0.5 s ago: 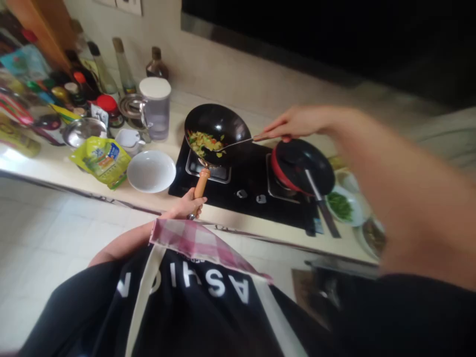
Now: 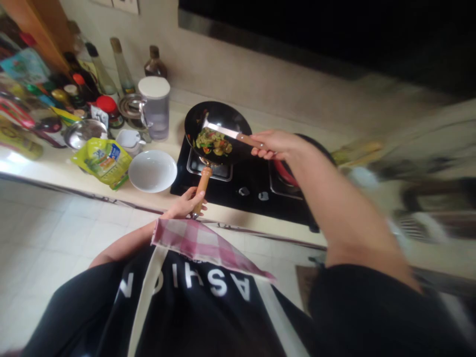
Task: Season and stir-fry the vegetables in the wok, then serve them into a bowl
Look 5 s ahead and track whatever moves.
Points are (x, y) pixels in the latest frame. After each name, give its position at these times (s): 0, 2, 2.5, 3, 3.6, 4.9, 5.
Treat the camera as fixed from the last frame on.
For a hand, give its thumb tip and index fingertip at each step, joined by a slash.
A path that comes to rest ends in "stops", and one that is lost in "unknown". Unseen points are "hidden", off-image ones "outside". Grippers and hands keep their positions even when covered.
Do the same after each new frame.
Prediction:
metal spatula with wooden handle: hidden (240, 161) (237, 159) (247, 160) (259, 161) (246, 163) (246, 163)
yellow seasoning pouch: (105, 162) (167, 145) (159, 136) (172, 101) (192, 116) (195, 122) (195, 117)
black wok with wooden handle: (218, 133) (229, 130) stops
left hand: (206, 191)/(200, 192) (156, 198)/(155, 173) (160, 165)/(151, 155) (166, 143)/(156, 132) (181, 139)/(174, 137) stops

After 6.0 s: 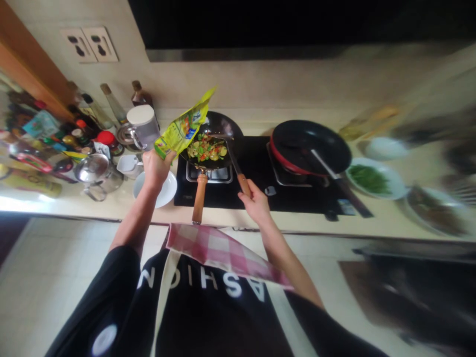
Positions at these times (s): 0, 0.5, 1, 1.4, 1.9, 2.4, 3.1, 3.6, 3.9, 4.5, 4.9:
yellow seasoning pouch: (184, 128) (186, 127) (186, 138) (184, 134) (184, 138) (186, 133) (189, 137) (183, 133) (185, 136) (182, 135) (188, 139)

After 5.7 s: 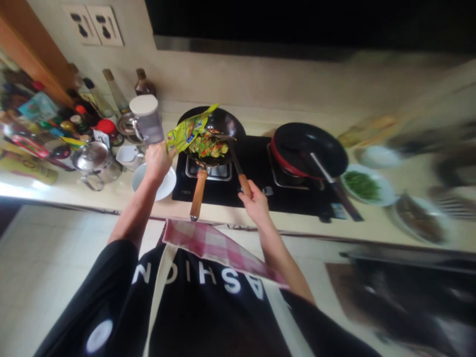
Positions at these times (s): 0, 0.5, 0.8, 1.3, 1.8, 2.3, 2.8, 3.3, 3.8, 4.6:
metal spatula with wooden handle: (237, 163) (240, 159) (237, 160) (233, 160) (229, 159) (213, 166) (213, 166) (223, 159) (248, 147) (252, 127)
yellow seasoning pouch: (190, 130) (192, 134) (192, 132) (142, 128) (96, 184) (108, 192) (110, 196) (108, 176) (104, 176) (104, 176)
left hand: (173, 151)/(169, 146) (176, 154)/(172, 151) (177, 153)/(173, 150) (153, 154)/(145, 145) (118, 192)/(111, 190) (131, 213)/(128, 201) (103, 210)/(103, 210) (108, 194)/(109, 193) (152, 197)/(151, 197) (212, 201)/(203, 198)

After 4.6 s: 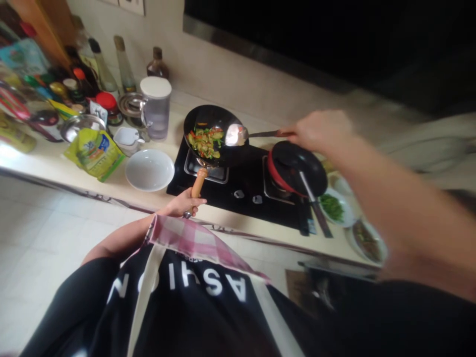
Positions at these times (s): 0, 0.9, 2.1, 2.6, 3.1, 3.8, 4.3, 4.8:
metal spatula with wooden handle: (262, 134) hidden (250, 136) (239, 130) (243, 139) (242, 150) (236, 152) (257, 155)
chopped stir-fry vegetables: (205, 142) hidden (212, 134) (201, 143) (203, 140) (208, 141) (209, 138) (216, 141)

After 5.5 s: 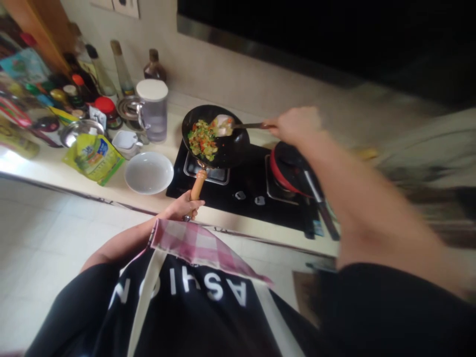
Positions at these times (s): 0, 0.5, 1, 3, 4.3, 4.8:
metal spatula with wooden handle: (247, 126) (253, 152) (241, 155) (251, 142) (246, 142) (246, 147)
chopped stir-fry vegetables: (204, 139) (206, 149) (205, 141) (208, 140) (204, 141) (208, 140)
right hand: (267, 132)/(267, 126) (277, 143)/(275, 142) (259, 148)/(252, 150) (268, 142)/(266, 140) (275, 105)/(271, 113) unknown

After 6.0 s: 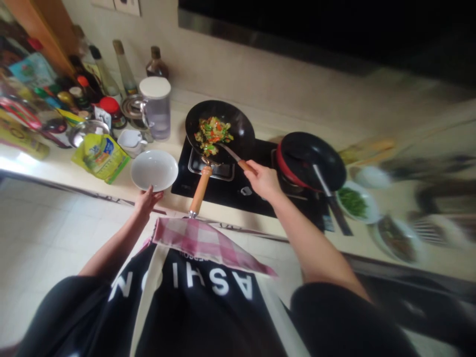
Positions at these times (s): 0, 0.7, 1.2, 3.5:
metal spatula with wooden handle: (233, 155) (243, 156) (253, 143) hidden
white serving bowl: (154, 171) (154, 168) (185, 137) (146, 168)
chopped stir-fry vegetables: (213, 134) (216, 133) (217, 104) hidden
left hand: (153, 186)/(152, 185) (149, 189)/(140, 178) (175, 152)/(166, 138) (140, 189)/(132, 179)
right hand: (245, 171)/(245, 163) (259, 176)/(259, 167) (278, 175)/(277, 159) unknown

